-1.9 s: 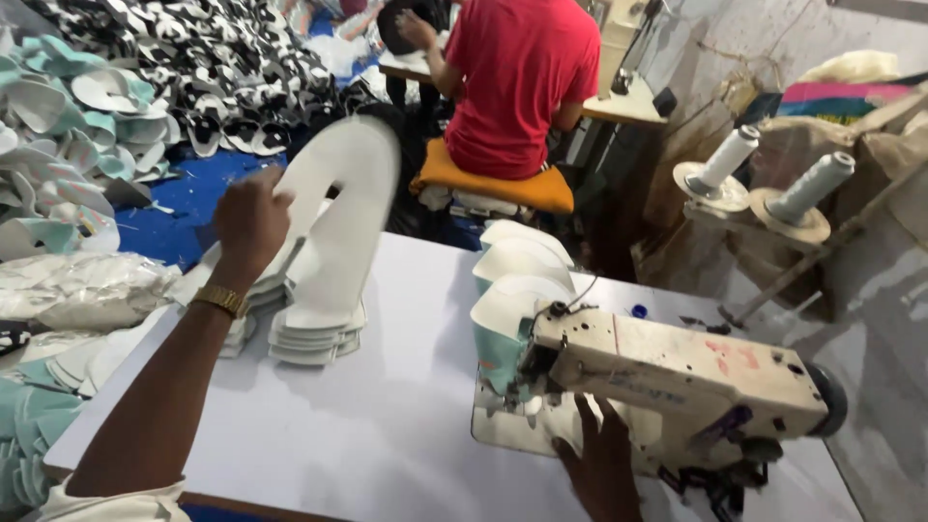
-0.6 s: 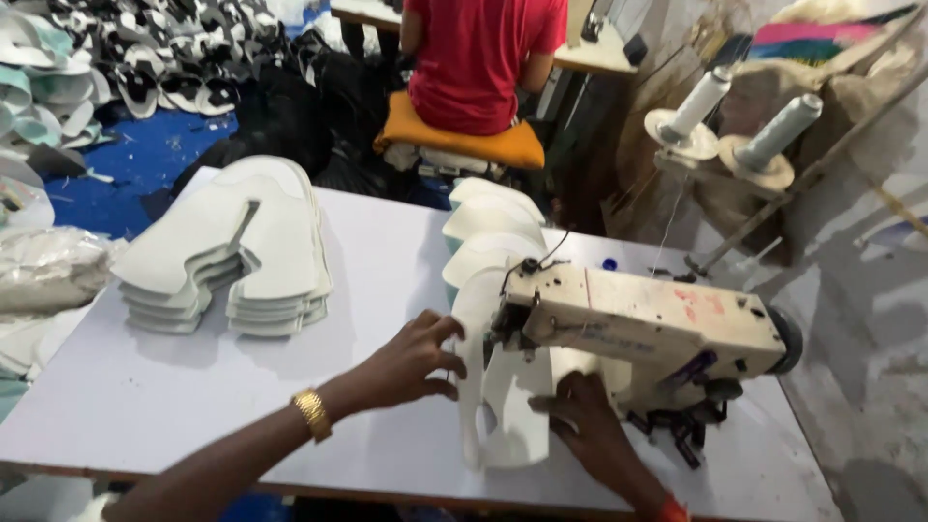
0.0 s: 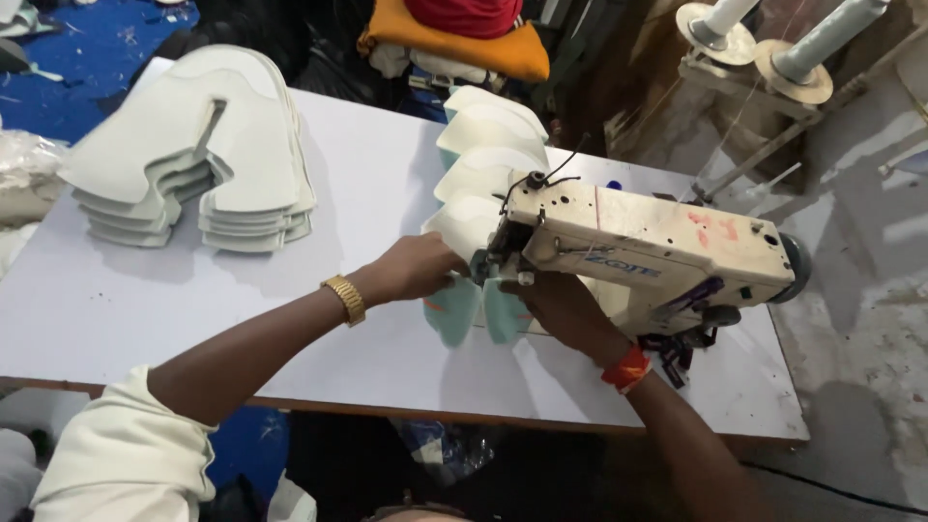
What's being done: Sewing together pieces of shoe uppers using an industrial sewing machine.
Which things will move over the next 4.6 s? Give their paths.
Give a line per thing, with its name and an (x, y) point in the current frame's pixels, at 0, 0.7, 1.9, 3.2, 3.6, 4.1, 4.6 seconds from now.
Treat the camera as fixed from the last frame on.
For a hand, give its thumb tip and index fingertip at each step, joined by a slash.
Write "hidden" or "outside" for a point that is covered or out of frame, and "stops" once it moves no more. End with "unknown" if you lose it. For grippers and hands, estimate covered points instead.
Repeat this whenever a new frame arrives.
white and mint shoe upper: (471, 265) (463, 261) (457, 252) (457, 224) (460, 225) (467, 176) (467, 176)
white and mint shoe upper: (212, 116) (212, 116) (212, 116) (212, 116) (212, 116) (188, 129) (195, 129)
left hand: (448, 284)/(465, 278) (443, 279)/(460, 278) (437, 264)/(460, 266) (449, 284)/(466, 231) (449, 280)/(464, 231) (208, 104)/(146, 66) (180, 131)/(110, 96)
right hand: (522, 303)/(504, 288) (514, 300)/(489, 291) (523, 288)/(517, 265) (496, 289)/(509, 266) (512, 288)/(521, 273) (514, 332)/(543, 283) (508, 330)/(535, 283)

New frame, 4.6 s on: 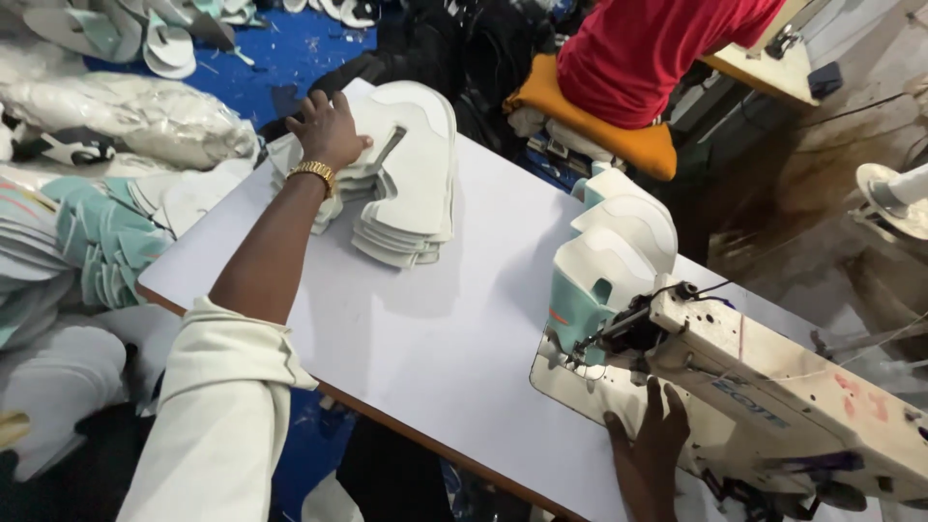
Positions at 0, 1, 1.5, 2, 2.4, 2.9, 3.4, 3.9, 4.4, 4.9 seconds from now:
white and mint shoe upper: (389, 142) (597, 318) (621, 405) (595, 347) (599, 346) (598, 343) (594, 333) (593, 327) (606, 306) (604, 299)
left hand: (373, 139)/(333, 98) (603, 286)/(609, 254) (578, 411)/(593, 396) (566, 365)/(581, 350) (568, 361)/(579, 356) (567, 363)/(581, 356) (568, 347)/(585, 349) (567, 341)/(586, 340) (561, 361)/(604, 319) (566, 355)/(602, 309)
right hand: (611, 416)/(655, 380) (641, 387)/(663, 372) (649, 474)/(638, 430) (635, 404)/(624, 382) (647, 398)/(616, 376) (633, 397)/(610, 374) (633, 374)/(628, 361) (621, 385)/(631, 377) (607, 378)/(626, 352) (605, 374)/(619, 355)

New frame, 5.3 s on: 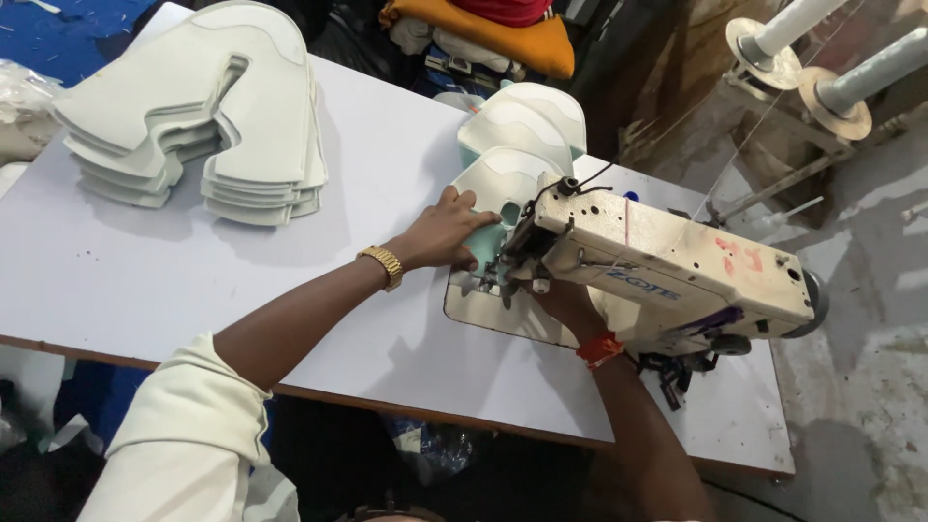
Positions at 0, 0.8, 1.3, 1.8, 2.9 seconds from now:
white sewing thread: hidden hidden hidden (511, 290) (571, 287)
left hand: (471, 268)/(497, 218) (484, 252)/(498, 219) (540, 285)/(535, 266) (499, 294)/(504, 289) (490, 415)/(491, 415)
right hand: (521, 286)/(525, 263) (522, 314)/(545, 278) (526, 316)/(556, 278) (527, 317)/(550, 283) (597, 343)/(588, 332)

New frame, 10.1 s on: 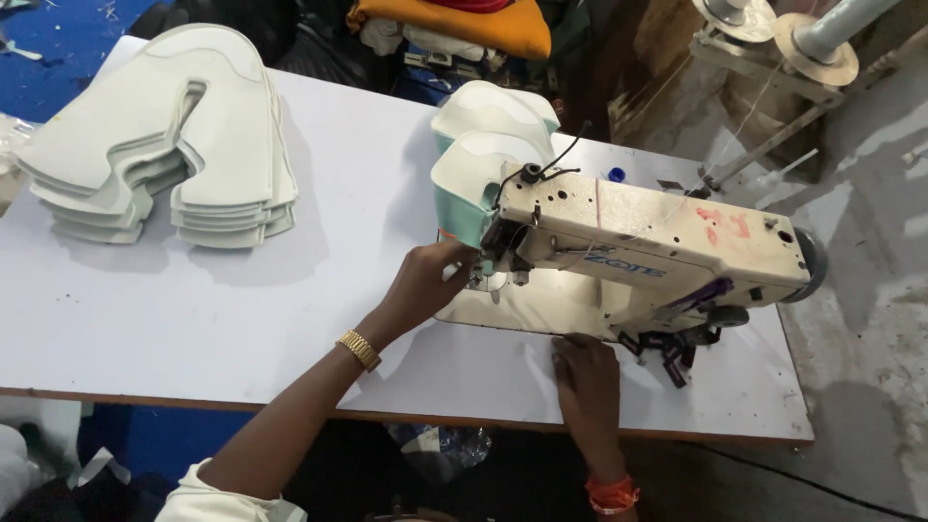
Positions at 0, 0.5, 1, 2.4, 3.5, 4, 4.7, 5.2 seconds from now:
white sewing thread: (476, 268) (481, 272) (484, 272) (489, 277) (490, 320) (495, 315) (482, 278) (480, 279)
left hand: (469, 271)/(477, 259) (471, 272)/(474, 259) (470, 271)/(477, 257) (467, 279)/(471, 271) (478, 326)/(486, 329) (486, 326)/(486, 327) (460, 325)/(465, 300) (459, 322)/(463, 300)
right hand: (558, 363)/(558, 343) (556, 363)/(556, 345) (556, 364)/(556, 344) (517, 312)/(526, 303) (494, 328)/(492, 321) (497, 309)/(504, 316) (478, 279)/(493, 279) (478, 276)/(492, 276)

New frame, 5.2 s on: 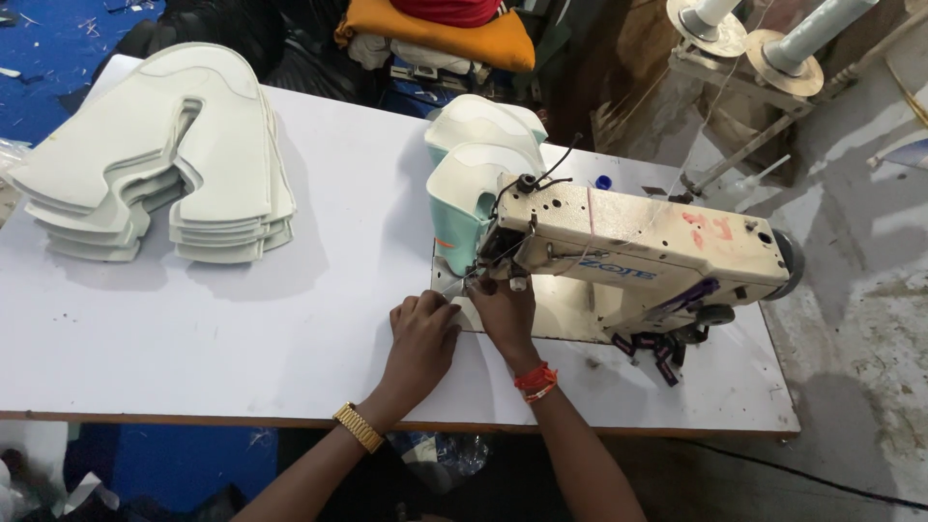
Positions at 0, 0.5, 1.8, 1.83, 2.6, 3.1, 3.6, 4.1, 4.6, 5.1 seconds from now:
white sewing thread: (473, 287) (472, 288) (462, 278) (462, 276) (471, 273) (472, 274) (461, 263) (431, 257) (470, 293) (476, 292)
left hand: (454, 331)/(458, 309) (453, 331)/(457, 309) (443, 278)/(449, 267) (443, 270)/(448, 262) (468, 282)/(470, 272) (467, 277)/(464, 271) (452, 258)/(451, 256) (401, 225)/(400, 226) (455, 312)/(464, 295) (470, 342)/(474, 301)
right hand: (470, 284)/(484, 284) (472, 283)/(483, 283) (471, 284)/(483, 279) (471, 283)/(483, 279) (473, 281)/(482, 268) (472, 281)/(482, 272) (474, 280)/(484, 267) (475, 281)/(489, 266) (474, 299)/(480, 297) (493, 280)/(497, 278)

